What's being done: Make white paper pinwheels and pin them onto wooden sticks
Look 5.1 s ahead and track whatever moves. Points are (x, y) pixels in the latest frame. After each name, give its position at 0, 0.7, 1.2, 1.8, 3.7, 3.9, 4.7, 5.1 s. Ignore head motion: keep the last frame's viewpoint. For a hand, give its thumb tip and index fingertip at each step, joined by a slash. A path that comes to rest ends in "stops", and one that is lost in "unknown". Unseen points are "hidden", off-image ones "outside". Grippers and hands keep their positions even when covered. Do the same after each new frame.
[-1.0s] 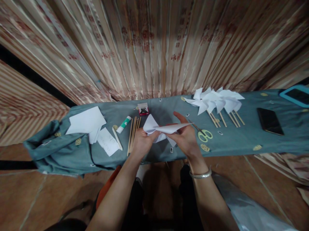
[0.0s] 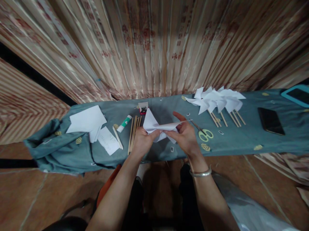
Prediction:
white paper pinwheel: (159, 128) (159, 128) (159, 129) (159, 129) (168, 141) (172, 139) (181, 143) (181, 142)
wooden stick: hidden hidden hidden hidden (164, 125) (167, 126) (181, 133) (181, 133)
right hand: (164, 130)/(172, 113) (163, 130)/(171, 115) (163, 130)/(169, 115) (162, 131)/(168, 118) (174, 140)/(174, 125) (179, 138)/(181, 124) (189, 136)/(205, 115) (187, 137)/(197, 120)

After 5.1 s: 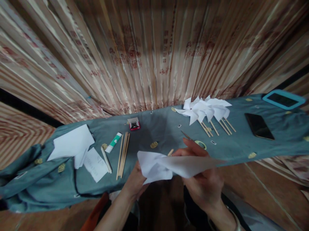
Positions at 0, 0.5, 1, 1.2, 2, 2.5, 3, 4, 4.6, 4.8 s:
white paper pinwheel: (169, 166) (167, 149) (166, 149) (163, 150) (160, 165) (160, 165) (160, 165) (161, 166) (159, 164) (159, 162)
wooden stick: (170, 153) (163, 164) (157, 174) (154, 178) (162, 201) (164, 201) (164, 202) (160, 202) (161, 200) (160, 199)
left hand: (161, 170)/(156, 163) (158, 164)/(155, 172) (159, 167)/(160, 172) (160, 169)/(159, 170) (164, 179)/(164, 181) (164, 179)/(164, 179) (164, 180)/(164, 179) (162, 180)/(163, 181) stops
right hand: (174, 161)/(181, 144) (171, 147)/(172, 139) (168, 149)/(169, 142) (164, 150)/(164, 143) (162, 163)/(159, 158) (162, 163)/(161, 158) (162, 163)/(161, 158) (161, 163)/(161, 158) (159, 161)/(161, 157) (158, 153)/(161, 150)

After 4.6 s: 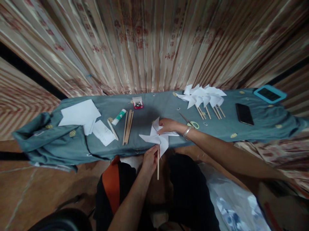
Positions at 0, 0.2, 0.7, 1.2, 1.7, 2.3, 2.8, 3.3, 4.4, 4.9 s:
white paper pinwheel: (158, 135) (159, 134) (155, 113) (157, 101) (158, 101) (159, 101) (162, 102) (164, 102) (172, 110) (173, 111)
wooden stick: (158, 159) (159, 158) (158, 140) (160, 124) (161, 123) (161, 122) (162, 123) (164, 123) (168, 129) (167, 130)
small metal thumbtack: hidden (159, 133) (155, 112) (157, 100) (158, 100) (159, 100) (162, 101) (164, 102) (173, 110) (174, 110)
left hand: (162, 144)/(160, 146) (162, 143)/(160, 146) (158, 124)/(157, 127) (161, 112)/(160, 115) (160, 113)/(161, 117) (163, 121)/(162, 120) (165, 122)/(162, 122) (167, 124)/(164, 123) (172, 131)/(168, 130) (170, 131)/(167, 130)
right hand: (158, 134)/(160, 131) (158, 127)/(160, 126) (180, 109)/(179, 107) (156, 130)/(157, 135) (157, 130)/(158, 134) (157, 129)/(158, 133) (171, 115)/(170, 115) (171, 115)/(171, 118) (175, 110)/(176, 107) (176, 111)/(179, 104)

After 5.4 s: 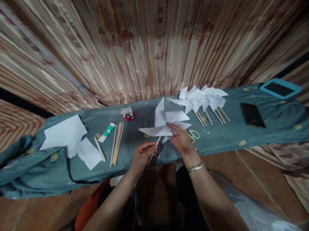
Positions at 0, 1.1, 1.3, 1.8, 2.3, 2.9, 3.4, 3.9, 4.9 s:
white paper pinwheel: (166, 124) (162, 128) (159, 131) (157, 134) (152, 137) (150, 136) (148, 133) stops
wooden stick: (156, 146) (142, 137) (143, 138) (129, 147) stops
small metal thumbtack: (167, 123) (163, 128) (160, 131) (157, 134) (152, 138) (150, 137) (150, 135) (150, 136) hidden
left hand: (160, 147)/(158, 144) (142, 139)/(144, 135) (141, 130)/(145, 130) (141, 133)/(145, 130) (154, 141)/(152, 136) (151, 139)/(149, 135) (150, 136)/(148, 133) (152, 137)/(150, 135) (149, 136)/(146, 134)
right hand: (168, 124)/(171, 116) (164, 128)/(167, 124) (161, 130)/(164, 127) (157, 135)/(159, 132) (152, 138)/(155, 138) (151, 137)/(154, 135) (153, 136)/(152, 135) (152, 136)/(152, 137) (160, 135)/(161, 135)

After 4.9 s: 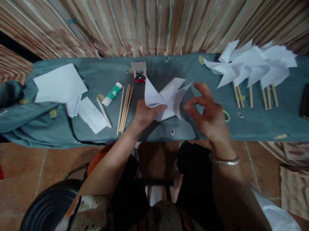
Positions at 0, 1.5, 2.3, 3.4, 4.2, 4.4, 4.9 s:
white paper pinwheel: (167, 103) (170, 110) (170, 113) (173, 117) (174, 119) stops
left hand: (167, 107)/(162, 104) (170, 114)/(166, 108) (172, 118)/(169, 109) (173, 122)/(171, 116) (174, 124)/(172, 120) stops
right hand: (184, 108)/(184, 108) (185, 104)/(184, 104) (177, 118)/(177, 115) (180, 119)/(183, 128) (175, 122)/(181, 129) stops

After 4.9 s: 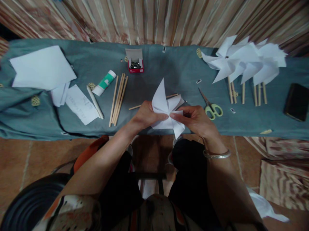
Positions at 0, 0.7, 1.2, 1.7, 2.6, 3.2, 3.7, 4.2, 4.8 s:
white paper pinwheel: (169, 113) (166, 106) (147, 86) (149, 88) (160, 94) (163, 101) (163, 102) (164, 101) (166, 104)
small metal thumbtack: hidden hidden hidden hidden (167, 99) (168, 106) (169, 107) (168, 105) (167, 109)
left hand: (169, 118)/(166, 114) (166, 109)/(163, 106) (151, 87)/(142, 81) (150, 89)/(141, 81) (165, 101)/(160, 100) (166, 106)/(160, 105) (169, 108)/(160, 106) (167, 107)/(161, 105) (167, 109)/(163, 105)
right hand: (169, 115)/(175, 122) (180, 105)/(180, 111) (191, 101)/(186, 97) (187, 102)/(181, 103) (171, 103)/(169, 102) (170, 108)/(171, 108) (171, 108)/(172, 108) (170, 107)/(171, 107) (169, 111)/(169, 106)

